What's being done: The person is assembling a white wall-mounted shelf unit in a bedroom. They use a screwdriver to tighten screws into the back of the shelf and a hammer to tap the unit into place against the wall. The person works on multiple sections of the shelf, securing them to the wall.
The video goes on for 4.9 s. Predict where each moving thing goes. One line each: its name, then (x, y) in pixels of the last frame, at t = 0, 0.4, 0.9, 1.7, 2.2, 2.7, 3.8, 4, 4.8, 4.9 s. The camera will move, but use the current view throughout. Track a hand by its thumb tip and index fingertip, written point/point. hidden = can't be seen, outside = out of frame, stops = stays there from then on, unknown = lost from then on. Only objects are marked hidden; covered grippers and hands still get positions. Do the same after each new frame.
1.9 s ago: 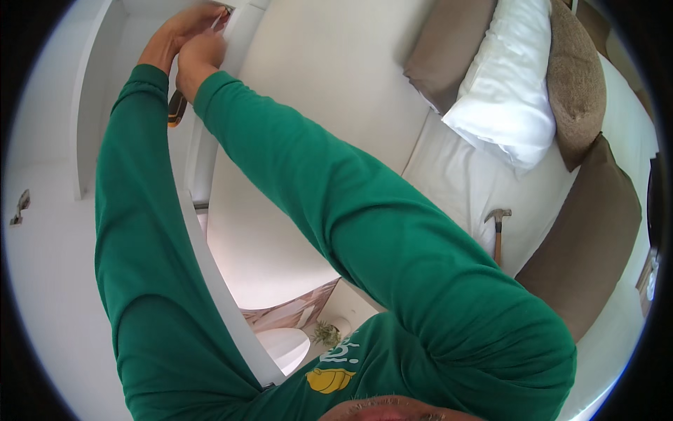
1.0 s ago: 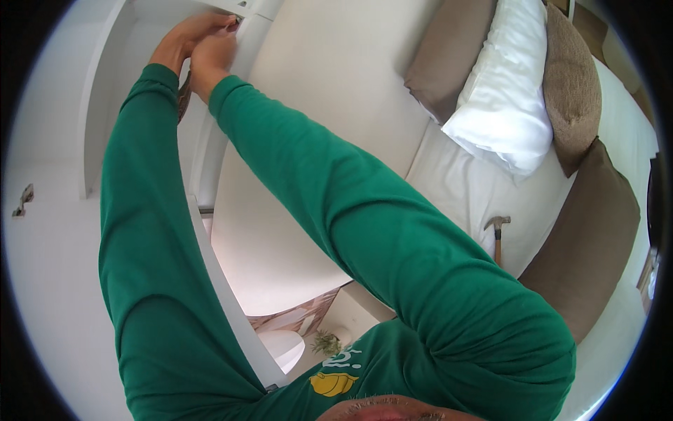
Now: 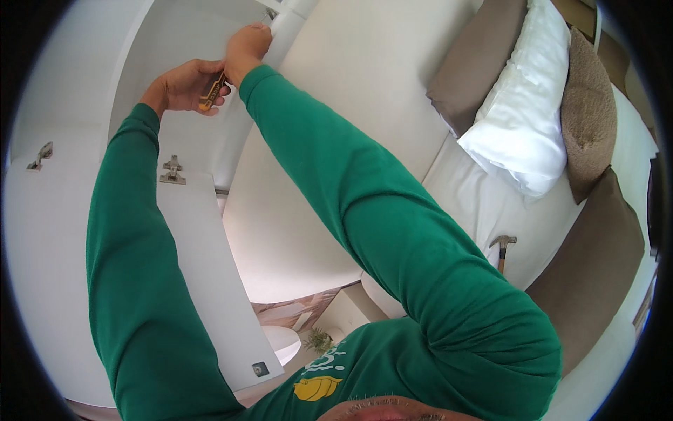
black and orange screwdriver: (221, 80) (218, 69) (220, 65) (220, 62) (226, 64) (223, 65) (227, 69) (228, 67) (226, 77) (231, 76)
left hand: (228, 56)/(230, 80) (221, 55)/(227, 77) (231, 67)/(227, 82) (226, 68)/(212, 71) (241, 64)/(225, 75) (237, 66)/(217, 67) (243, 73)/(226, 65) (250, 73)/(231, 66) (248, 70)/(233, 68) (249, 63)/(239, 67)
right hand: (257, 26)/(250, 28) (268, 6)/outside (275, 3)/(272, 0) (274, 5)/(276, 3) (276, 5)/(275, 1) (273, 6)/(275, 2) (275, 6)/(275, 4) (277, 2)/(275, 0) (202, 96)/(210, 108) (208, 94)/(213, 108)

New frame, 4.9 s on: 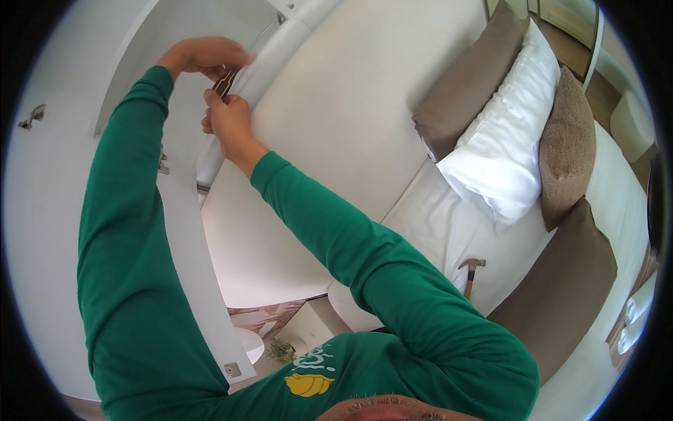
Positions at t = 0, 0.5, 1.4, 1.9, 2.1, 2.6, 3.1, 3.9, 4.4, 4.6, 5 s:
black and orange screwdriver: (231, 74) (232, 78) (232, 77) (229, 73) (230, 69) (234, 65) (234, 67) (250, 66) stops
left hand: (250, 63)/(239, 66) (244, 70)/(239, 67) (251, 71)/(243, 71) (247, 62)/(241, 66) (250, 64)/(234, 61) (255, 65)/(241, 58) (250, 61)/(246, 55) (274, 19)/(285, 28) (275, 13)/(284, 22) (272, 13)/(282, 20) (268, 12)/(280, 21)
right hand: (206, 87)/(208, 102) (213, 85)/(215, 98) (219, 77)/(219, 85) (230, 59)/(215, 77) (219, 61)/(217, 66) (211, 66)/(212, 66) (211, 68)/(216, 71) (245, 62)/(242, 73) (252, 63)/(235, 74) (253, 63)/(234, 75) (249, 67)/(240, 77)

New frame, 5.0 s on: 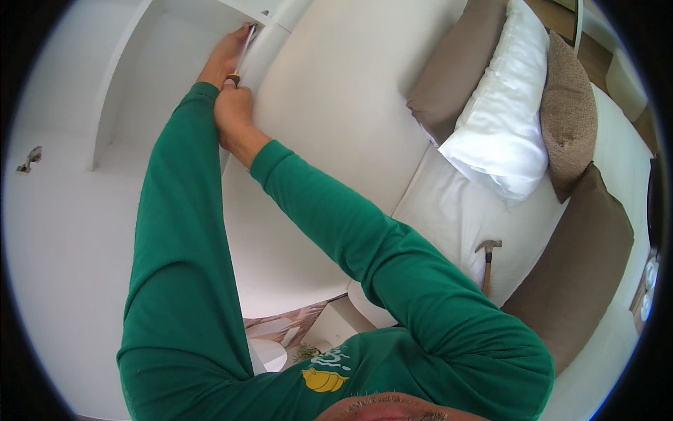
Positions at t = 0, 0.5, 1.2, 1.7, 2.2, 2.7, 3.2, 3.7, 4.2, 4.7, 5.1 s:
left hand: (245, 22)/(258, 29) (249, 19)/(257, 29) (260, 15)/(259, 30) (260, 16)/(260, 28) (256, 13)/(256, 30) (257, 13)/(255, 29) (256, 14)/(257, 29) (256, 13)/(256, 29) (255, 12)/(256, 28) (264, 22)/(257, 33) (259, 14)/(259, 28)
right hand: (233, 79)/(227, 89) (221, 80)/(216, 85) (220, 77)/(215, 84) (225, 77)/(215, 82) (221, 72)/(213, 81) (224, 72)/(215, 80) (229, 71)/(217, 81) (237, 69)/(222, 74) (237, 63)/(219, 70) (238, 69)/(225, 77) (237, 64)/(220, 76)

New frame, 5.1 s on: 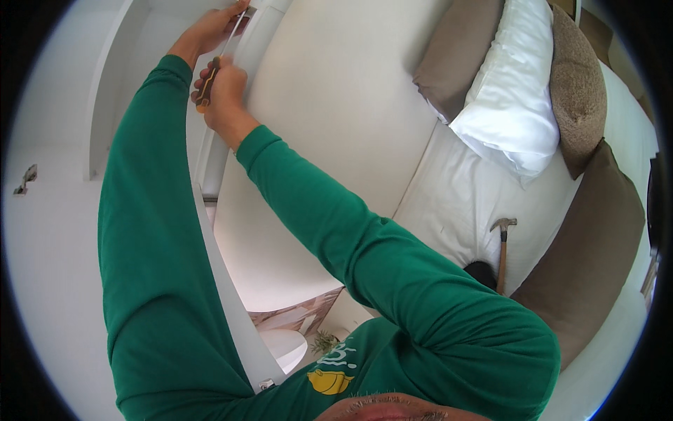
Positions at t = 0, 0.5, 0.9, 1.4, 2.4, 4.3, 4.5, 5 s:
left hand: outside/(250, 14) (240, 12)/(253, 21) stops
right hand: (229, 52)/(212, 66) (234, 48)/(220, 58) (222, 57)/(219, 59) (226, 60)/(226, 63) (217, 64)/(210, 68) (221, 56)/(206, 68) (233, 53)/(212, 65) (233, 58)/(211, 70)

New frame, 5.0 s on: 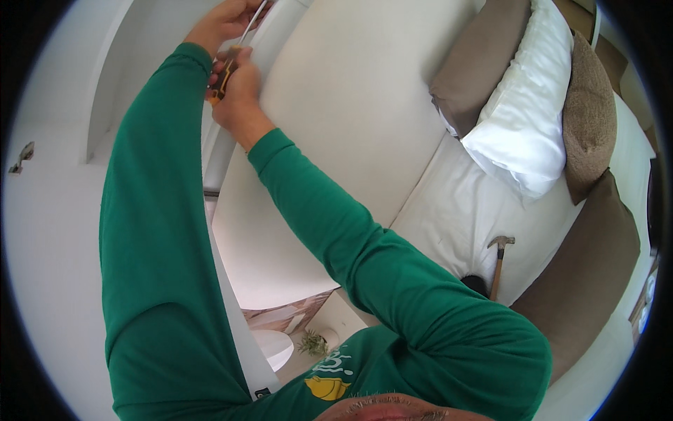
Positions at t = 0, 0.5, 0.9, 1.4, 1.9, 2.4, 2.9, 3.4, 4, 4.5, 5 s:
right hand: (249, 46)/(224, 57) (242, 43)/(224, 56) (243, 36)/(226, 52) (251, 37)/(229, 46) (243, 42)/(223, 51) (249, 37)/(226, 48) (255, 34)/(230, 48) (244, 39)/(225, 51) (251, 43)/(226, 56) (242, 40)/(225, 53) (250, 39)/(225, 48)

